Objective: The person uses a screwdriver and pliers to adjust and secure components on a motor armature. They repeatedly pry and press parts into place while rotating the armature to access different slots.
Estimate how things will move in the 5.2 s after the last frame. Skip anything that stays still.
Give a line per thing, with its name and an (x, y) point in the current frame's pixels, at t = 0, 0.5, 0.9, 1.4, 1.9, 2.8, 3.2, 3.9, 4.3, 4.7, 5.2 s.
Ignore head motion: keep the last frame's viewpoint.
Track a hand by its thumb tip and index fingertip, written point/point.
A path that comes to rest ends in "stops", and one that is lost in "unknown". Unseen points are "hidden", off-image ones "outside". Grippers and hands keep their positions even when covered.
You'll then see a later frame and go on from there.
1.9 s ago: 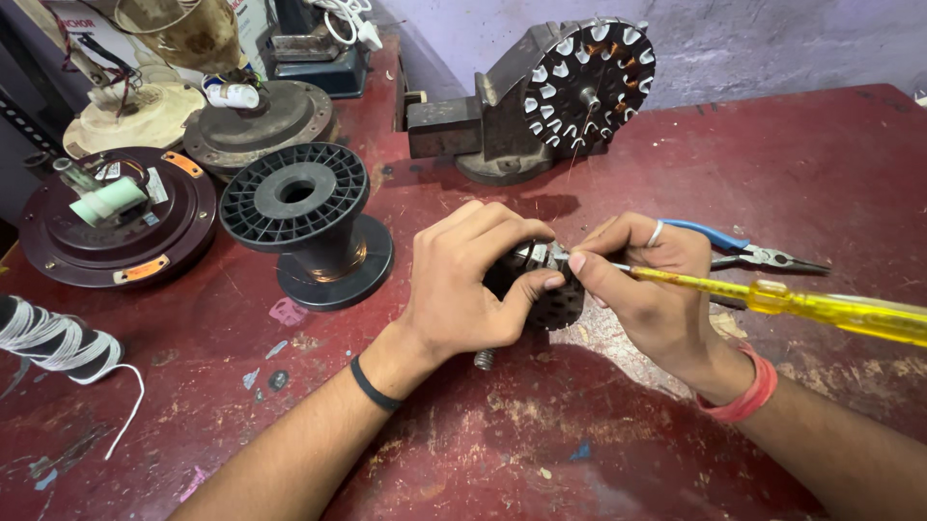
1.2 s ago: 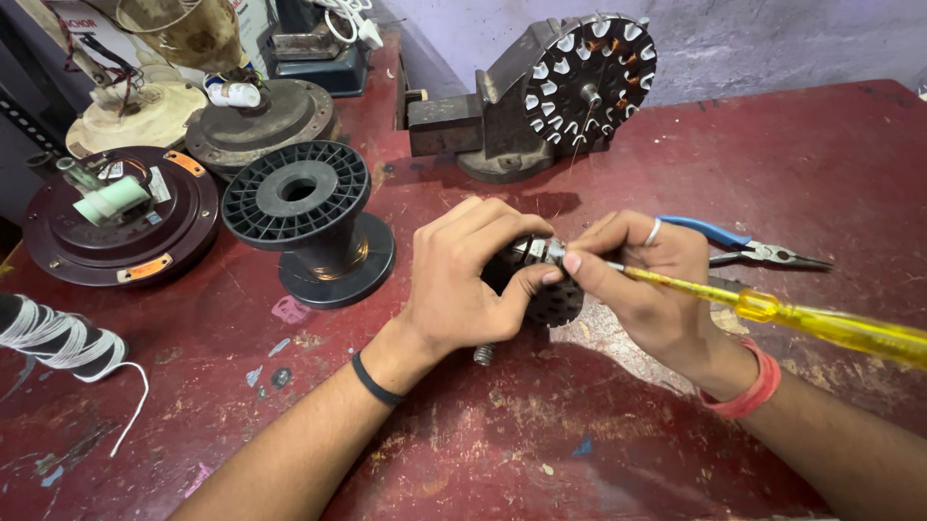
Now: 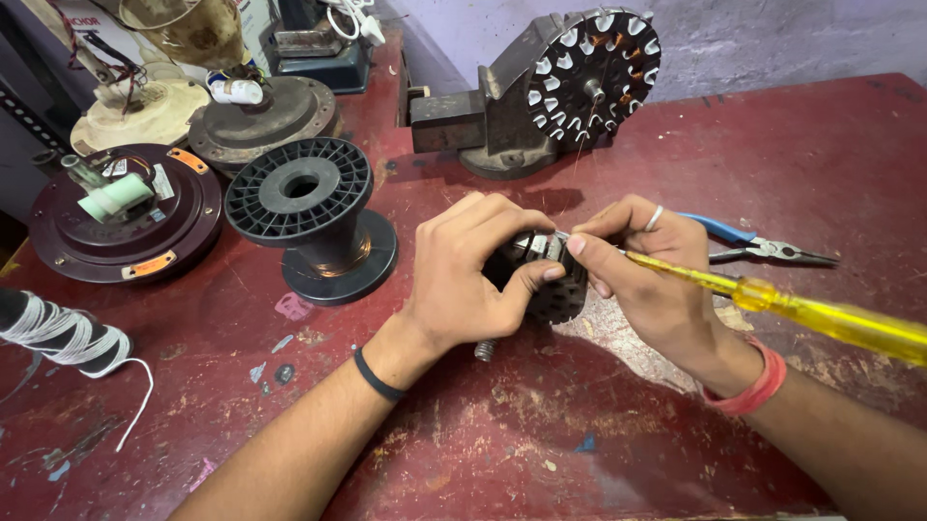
yellow-handled screwdriver: (753, 295) (760, 304) (766, 296) (762, 292) (771, 286) (766, 279) (768, 280) (763, 287) (760, 295) (760, 293) (757, 308)

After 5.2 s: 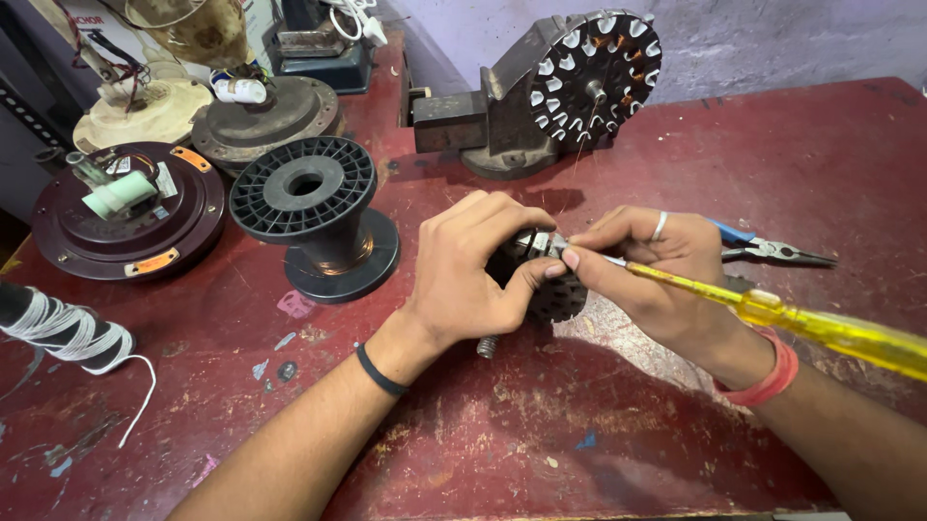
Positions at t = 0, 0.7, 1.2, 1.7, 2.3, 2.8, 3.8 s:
yellow-handled screwdriver: (758, 307) (766, 291) (764, 301) (768, 279) (765, 263) (768, 282) (806, 241)
right hand: (579, 257)/(576, 248) (577, 262)/(576, 256) (583, 252)/(582, 244) (578, 257)/(579, 251) (580, 255)/(578, 252) (581, 255)/(580, 251) (630, 194)/(631, 194)

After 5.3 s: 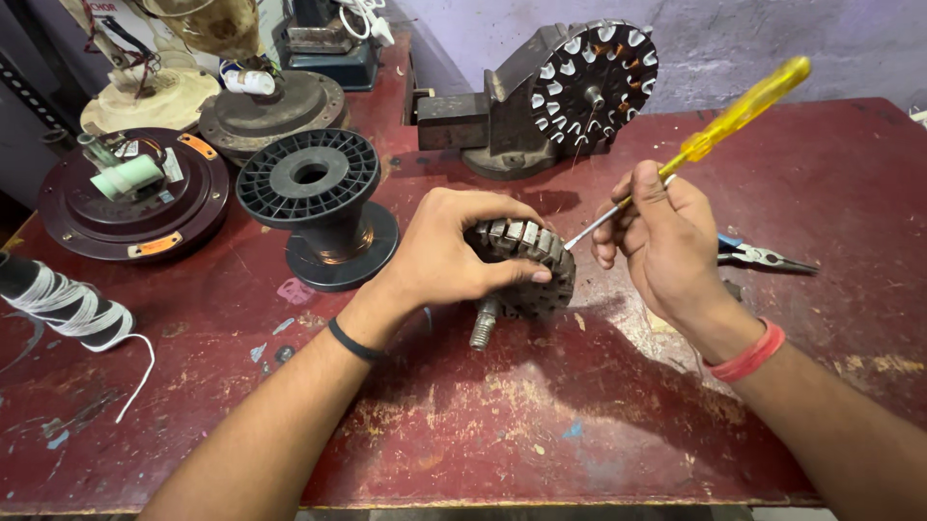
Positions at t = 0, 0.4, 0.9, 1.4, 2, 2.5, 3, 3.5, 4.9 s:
yellow-handled screwdriver: (695, 148) (712, 151) (714, 138) (735, 159) (721, 151) (661, 150) (737, 131) (724, 151) (748, 152)
left hand: (542, 275)/(540, 230) (553, 281)/(546, 227) (555, 282)/(545, 227) (561, 282)/(550, 220) (563, 284)/(550, 231) (561, 289)/(555, 235) (558, 280)/(540, 227) (559, 288)/(547, 232) (548, 275)/(547, 219)
right hand: (654, 164)/(625, 193) (620, 195)/(615, 209) (658, 165)/(631, 195) (629, 196)/(624, 209) (629, 182)/(620, 218) (621, 177)/(611, 217) (677, 151)/(653, 190) (631, 189)/(622, 219) (658, 161)/(636, 169)

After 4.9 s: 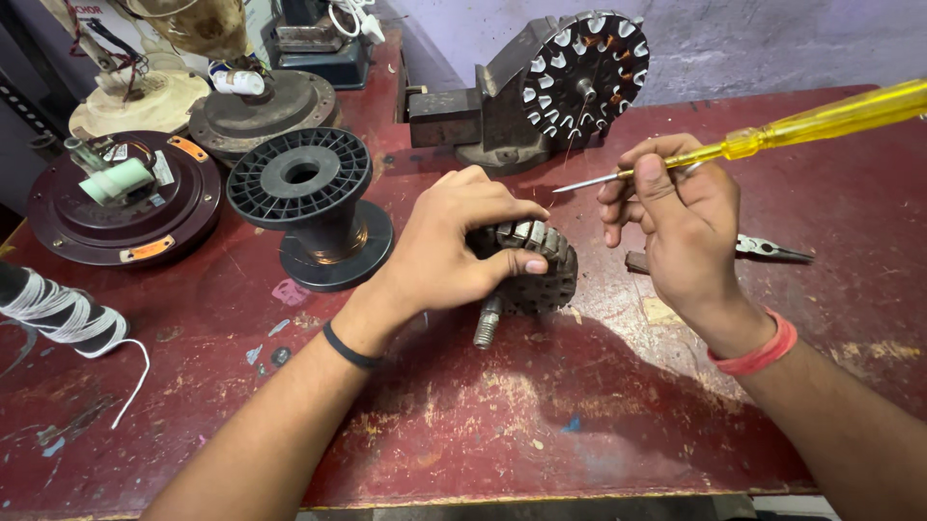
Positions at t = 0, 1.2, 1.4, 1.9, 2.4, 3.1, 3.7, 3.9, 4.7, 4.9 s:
slotted metal motor armature with threaded shaft: (527, 265) (509, 253) (510, 252) (509, 252) (508, 251) (511, 250) (523, 255) (531, 259) stops
yellow-handled screwdriver: (740, 145) (704, 249) (696, 252) (659, 285) (701, 243) (687, 256) (774, 249) (785, 193) (689, 143) (684, 152)
left hand: (543, 273)/(541, 216) (520, 230)/(520, 177) (518, 227)/(519, 178) (524, 231)/(524, 180) (523, 232)/(531, 183) (522, 230)/(527, 184) (547, 255)/(527, 200) (549, 265)/(529, 204) (540, 252)/(531, 201) (541, 250)/(532, 208)
right hand: (650, 156)/(629, 164) (605, 223)/(606, 228) (597, 223)/(593, 226) (575, 228)/(577, 232) (607, 203)/(569, 220) (591, 206)/(562, 217) (653, 241)/(616, 227) (684, 189)/(638, 196) (612, 180)/(590, 190) (601, 184)/(585, 194)

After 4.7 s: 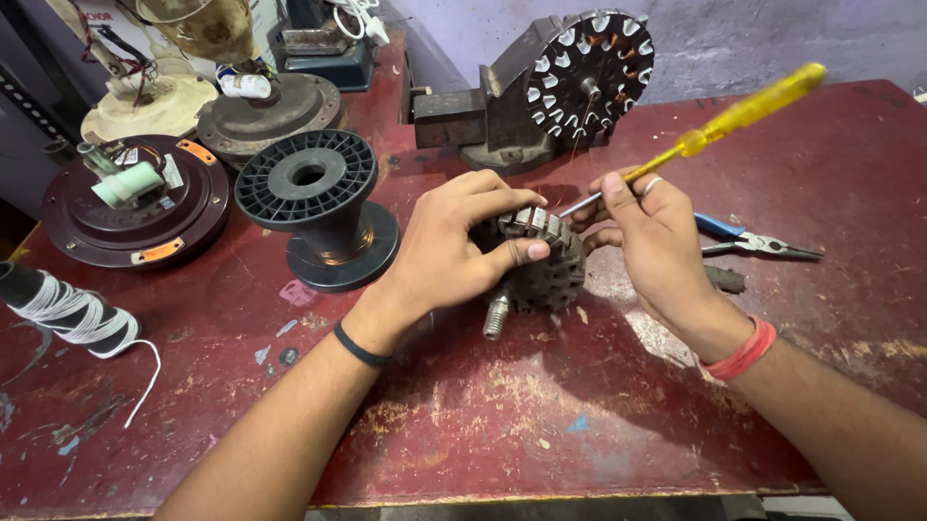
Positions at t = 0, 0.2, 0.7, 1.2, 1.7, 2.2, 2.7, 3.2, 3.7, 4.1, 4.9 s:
slotted metal motor armature with threaded shaft: (535, 259) (533, 259) (533, 264) (536, 268) (540, 273) (540, 276) (540, 275) (549, 296) (547, 287) (559, 294) (517, 251)
yellow-handled screwdriver: (692, 142) (688, 150) (744, 136) (719, 144) (572, 190) (640, 155) (622, 165) (576, 191) (632, 140) (675, 119) (734, 147)
left hand: (543, 252)/(534, 201) (544, 250)/(534, 208) (547, 270)/(531, 218) (557, 287)/(535, 220) (554, 302)/(539, 237) (556, 301)/(538, 241) (555, 301)/(543, 237) (555, 321)/(546, 269) (554, 314)/(530, 269) (543, 316)/(559, 267) (541, 265)/(522, 223)
right hand: (615, 180)/(593, 190) (604, 184)/(588, 193) (635, 188)/(625, 189) (604, 202)/(604, 210) (586, 212)/(574, 232) (611, 194)/(592, 208) (607, 201)/(589, 217) (581, 230)/(565, 249) (602, 206)/(595, 228) (632, 185)/(617, 206) (624, 199)/(608, 201)

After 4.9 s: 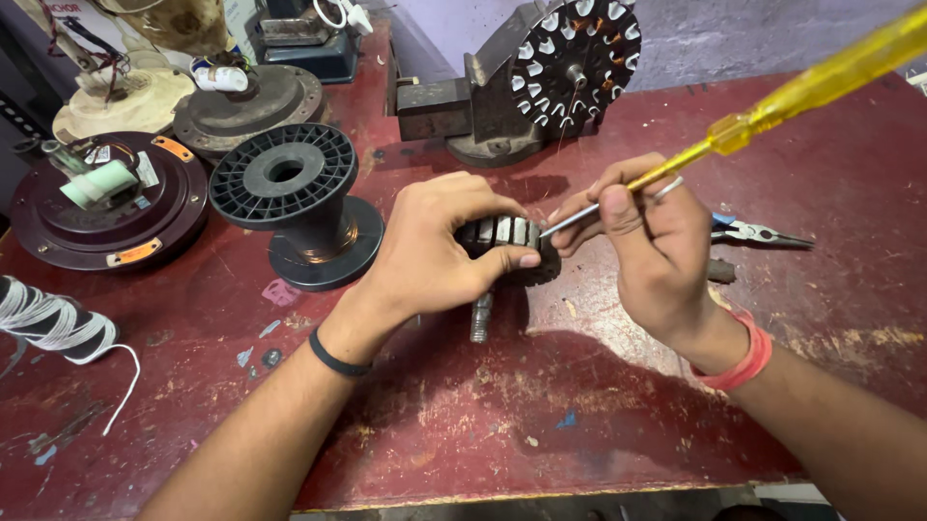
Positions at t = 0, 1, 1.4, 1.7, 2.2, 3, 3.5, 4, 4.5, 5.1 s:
slotted metal motor armature with threaded shaft: (507, 247) (519, 249) (527, 256) (518, 252) (523, 255) (525, 256) (521, 252) (524, 259) (523, 257) (520, 253)
yellow-handled screwdriver: (729, 136) (704, 148) (645, 106) (725, 117) (706, 154) (573, 150) (713, 135) (703, 150) (624, 118) (726, 165)
left hand: (531, 261)/(512, 218) (542, 268)/(528, 219) (537, 274)/(532, 228) (542, 268)/(522, 219) (547, 277)/(530, 228) (544, 282)/(539, 231) (544, 274)/(530, 225) (544, 282)/(536, 233) (543, 281)/(535, 232) (541, 271)/(527, 227)
right hand: (615, 192)/(599, 194) (583, 198)/(583, 203) (605, 186)/(593, 201) (614, 181)/(606, 190) (589, 211)/(591, 216) (572, 209)/(560, 225) (611, 198)/(593, 202) (597, 216)/(587, 225) (597, 200)/(581, 217) (601, 214)/(596, 212)

